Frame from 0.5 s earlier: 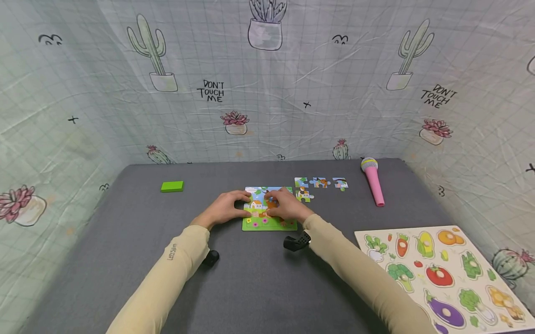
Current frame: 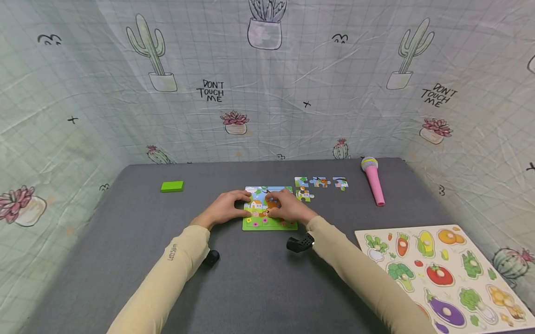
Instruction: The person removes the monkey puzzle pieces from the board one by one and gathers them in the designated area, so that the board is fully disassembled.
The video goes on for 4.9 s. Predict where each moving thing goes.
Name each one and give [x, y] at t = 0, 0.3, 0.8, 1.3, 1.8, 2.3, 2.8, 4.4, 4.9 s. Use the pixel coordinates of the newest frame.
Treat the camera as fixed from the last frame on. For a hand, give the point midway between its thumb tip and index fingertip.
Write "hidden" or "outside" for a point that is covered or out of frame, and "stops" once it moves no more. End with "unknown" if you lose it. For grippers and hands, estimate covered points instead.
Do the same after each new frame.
jigsaw piece with orange monkey body: [270, 205] [270, 205] [271, 205] [270, 204] [268, 200] [308, 194] [323, 196] stops
right hand: [264, 207] [265, 209] [265, 207] [266, 207] [268, 202] [304, 194] [321, 195] [321, 199] [303, 194]

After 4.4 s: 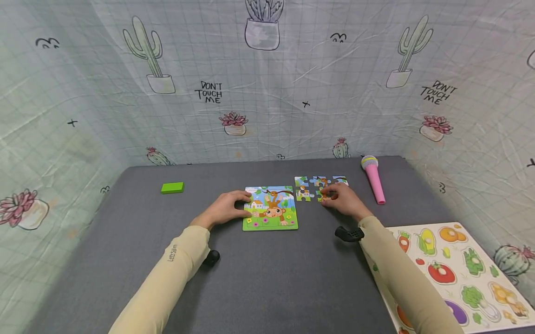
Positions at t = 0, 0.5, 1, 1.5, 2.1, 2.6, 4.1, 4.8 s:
right hand: [321, 199] [303, 194] [279, 202] [276, 203] [274, 206] stops

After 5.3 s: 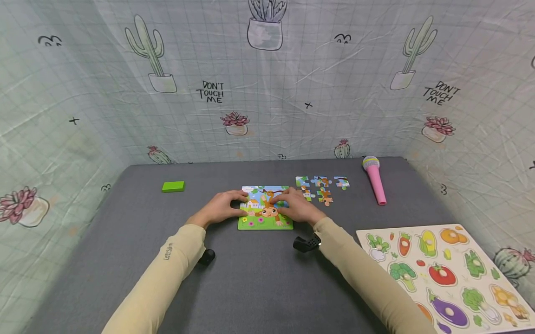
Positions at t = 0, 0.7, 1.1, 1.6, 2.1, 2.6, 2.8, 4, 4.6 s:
blue and green jigsaw edge piece: [283, 204] [281, 203] [282, 202] [282, 201] [302, 196] [344, 190] [351, 194] [348, 197] [346, 196]
right hand: [272, 208] [271, 207] [273, 208] [275, 205] [296, 197] [337, 190] [345, 194] stops

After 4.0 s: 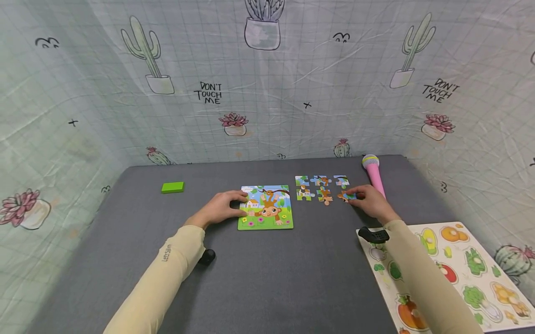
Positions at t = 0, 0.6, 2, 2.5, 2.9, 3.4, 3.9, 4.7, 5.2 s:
right hand: [347, 198] [346, 197] [254, 211] [248, 219] stops

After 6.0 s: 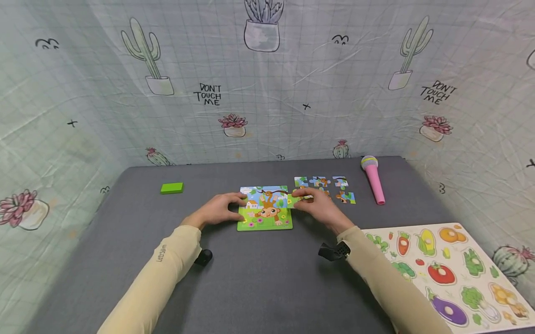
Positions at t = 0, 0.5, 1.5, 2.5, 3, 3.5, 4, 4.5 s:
green jigsaw corner piece with flowers: [292, 200] [316, 198] [305, 211] stops
right hand: [291, 201] [315, 198] [304, 212] [304, 214] [283, 207] [266, 213] [266, 212] [264, 216]

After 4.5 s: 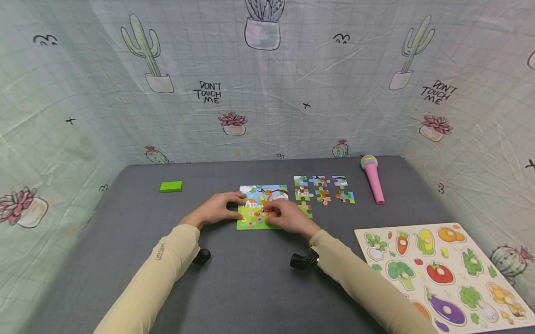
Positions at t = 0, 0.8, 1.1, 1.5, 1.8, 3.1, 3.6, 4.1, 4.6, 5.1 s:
green jigsaw piece with monkey face: [263, 219] [262, 217] [262, 217] [262, 217] [262, 216] [269, 211] [289, 212] [323, 213] stops
right hand: [263, 216] [260, 218] [258, 219] [258, 218] [260, 219] [267, 210] [285, 209] [319, 211] [322, 212] [327, 214]

